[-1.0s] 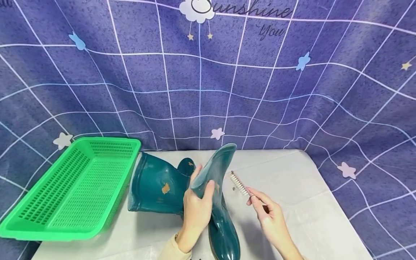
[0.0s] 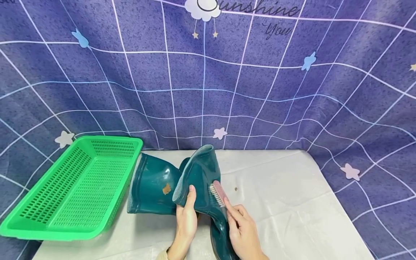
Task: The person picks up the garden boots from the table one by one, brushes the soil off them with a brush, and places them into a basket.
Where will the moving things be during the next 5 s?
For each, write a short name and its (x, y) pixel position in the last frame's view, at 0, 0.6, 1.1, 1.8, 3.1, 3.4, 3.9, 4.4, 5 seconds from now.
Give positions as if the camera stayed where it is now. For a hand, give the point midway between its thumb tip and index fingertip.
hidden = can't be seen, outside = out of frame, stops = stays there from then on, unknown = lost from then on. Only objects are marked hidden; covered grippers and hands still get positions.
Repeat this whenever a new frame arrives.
pink scrub brush: (220, 196) (220, 196) (221, 196) (226, 192) (222, 183) (224, 193) (225, 193) (224, 196) (219, 198)
left hand: (186, 181) (186, 181) (187, 181) (186, 181) (195, 185) (191, 185) stops
right hand: (223, 205) (223, 204) (223, 203) (228, 201) (225, 195) (225, 203) (225, 207) stops

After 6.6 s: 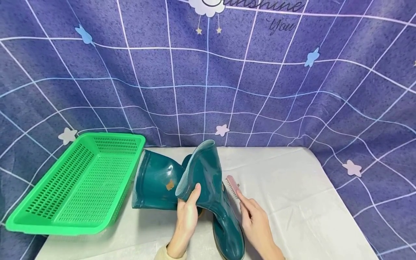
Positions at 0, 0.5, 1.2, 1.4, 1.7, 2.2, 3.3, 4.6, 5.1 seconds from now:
teal rubber boot: (210, 195) (211, 196) (211, 196) (212, 195) (211, 196) (211, 194) (213, 196) (234, 194) (243, 186)
pink scrub brush: (234, 189) (232, 192) (227, 193) (233, 192) (234, 195) (235, 194) (235, 189) (266, 195) (281, 178)
left hand: (190, 179) (191, 179) (193, 179) (193, 179) (192, 179) (189, 179) (197, 180) (230, 164) (222, 167)
right hand: (234, 198) (233, 199) (230, 201) (234, 199) (235, 201) (235, 201) (236, 197) (261, 194) (281, 185)

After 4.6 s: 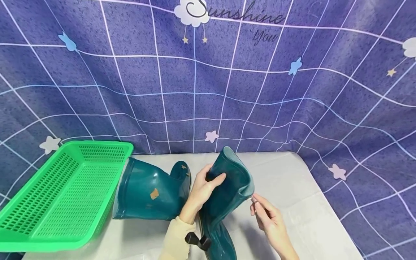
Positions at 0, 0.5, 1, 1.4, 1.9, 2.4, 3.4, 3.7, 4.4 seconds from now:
teal rubber boot: (223, 201) (231, 192) (226, 188) (220, 193) (218, 193) (215, 192) (198, 187) (185, 182) (173, 178)
pink scrub brush: (254, 201) (268, 183) (267, 183) (260, 183) (251, 186) (252, 186) (246, 189) (238, 193) (237, 198)
left hand: (219, 171) (211, 174) (214, 181) (215, 195) (209, 192) (202, 187) (185, 183) (174, 180) (158, 176)
right hand: (249, 199) (268, 190) (269, 189) (261, 190) (253, 193) (253, 193) (247, 195) (241, 199) (238, 204)

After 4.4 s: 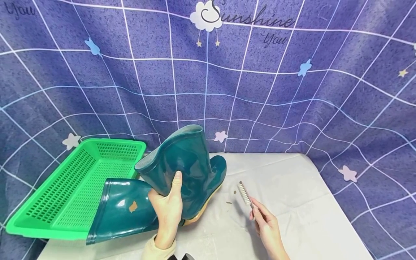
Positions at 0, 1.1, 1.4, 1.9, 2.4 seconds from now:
teal rubber boot: (185, 173) (150, 172) (143, 168) (127, 163) (113, 160)
left hand: (172, 170) (134, 166) (126, 164) (108, 160) (94, 157)

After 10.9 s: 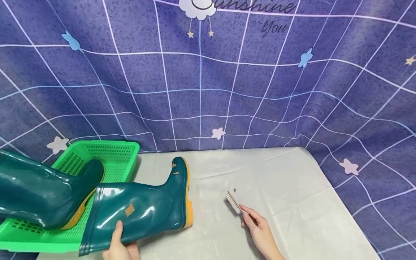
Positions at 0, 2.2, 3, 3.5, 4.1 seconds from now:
teal rubber boot: hidden (199, 185) (174, 187) (171, 186) (169, 186)
pink scrub brush: (235, 204) hidden (193, 187) (189, 190) (188, 191)
right hand: (237, 209) (209, 195) (194, 197) (193, 200) (194, 201)

